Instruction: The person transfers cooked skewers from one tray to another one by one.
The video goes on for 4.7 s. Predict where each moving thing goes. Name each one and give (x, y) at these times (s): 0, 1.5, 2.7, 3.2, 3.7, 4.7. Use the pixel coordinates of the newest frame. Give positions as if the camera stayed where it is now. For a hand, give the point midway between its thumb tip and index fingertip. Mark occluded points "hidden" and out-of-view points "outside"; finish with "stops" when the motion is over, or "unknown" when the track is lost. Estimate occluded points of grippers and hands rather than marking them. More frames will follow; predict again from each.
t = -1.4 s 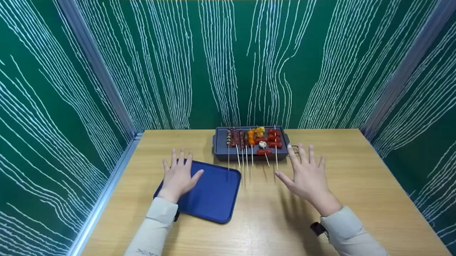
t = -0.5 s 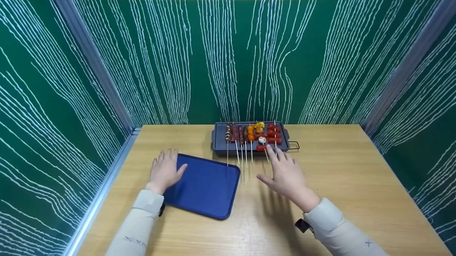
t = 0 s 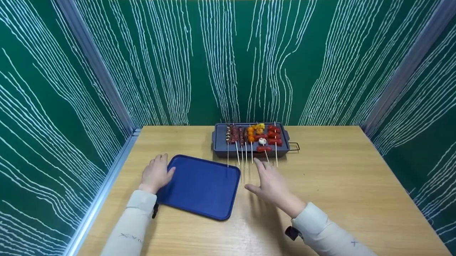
blue plastic tray: (199, 186) (199, 186) (199, 187) (203, 186) (209, 187) (225, 188)
left hand: (179, 159) (169, 172) (172, 176) (176, 177) (182, 179) (196, 184)
right hand: (260, 170) (245, 190) (245, 192) (249, 191) (258, 191) (275, 188)

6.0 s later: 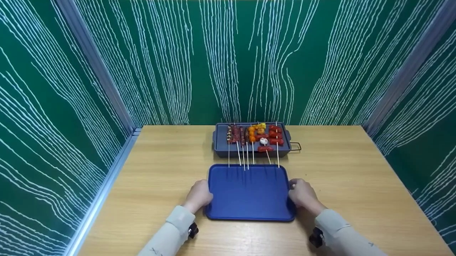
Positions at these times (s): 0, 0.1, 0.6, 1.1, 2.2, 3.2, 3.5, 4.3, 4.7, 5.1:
right hand: (300, 186) (301, 187) (302, 189) (301, 184) (298, 158) (291, 149) (289, 149) (286, 153) stops

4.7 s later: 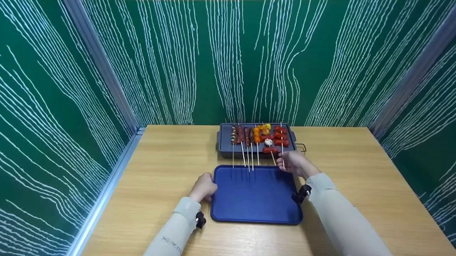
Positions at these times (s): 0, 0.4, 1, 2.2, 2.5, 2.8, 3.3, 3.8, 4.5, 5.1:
skewer of three red sausages: (281, 137) (282, 137) (281, 136) (286, 131) (287, 132) (289, 132) (291, 138) (290, 147) (289, 159) (288, 176)
right hand: (289, 154) (289, 155) (291, 154) (295, 151) (297, 153) (299, 154) (301, 162) (301, 173) (300, 188) (301, 204)

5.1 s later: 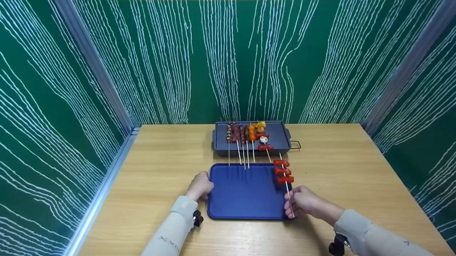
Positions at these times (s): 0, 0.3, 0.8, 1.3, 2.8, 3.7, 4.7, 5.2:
right hand: (297, 199) (295, 203) (292, 203) (294, 204) (297, 190) (288, 170) (282, 154) (280, 153)

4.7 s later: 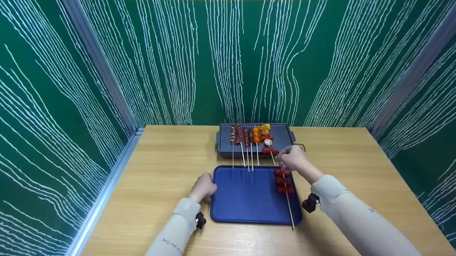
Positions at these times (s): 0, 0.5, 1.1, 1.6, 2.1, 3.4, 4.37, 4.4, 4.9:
mixed skewer with mushroom, sausages and yellow pieces: (268, 142) (268, 142) (268, 142) (268, 142) (268, 142) (272, 139) (273, 136) stops

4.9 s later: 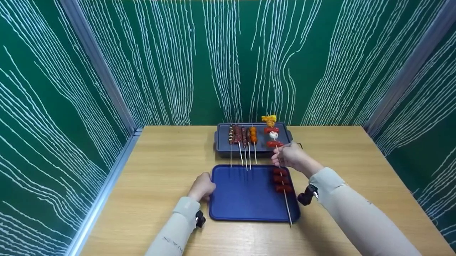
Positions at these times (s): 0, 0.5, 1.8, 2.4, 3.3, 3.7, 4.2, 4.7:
mixed skewer with mushroom, sausages and yellow pieces: (274, 135) (275, 137) (275, 154) (277, 162) (275, 177) (274, 184) (271, 188) (268, 188)
right hand: (284, 153) (287, 156) (290, 176) (290, 185) (287, 203) (286, 210) (282, 214) (279, 212)

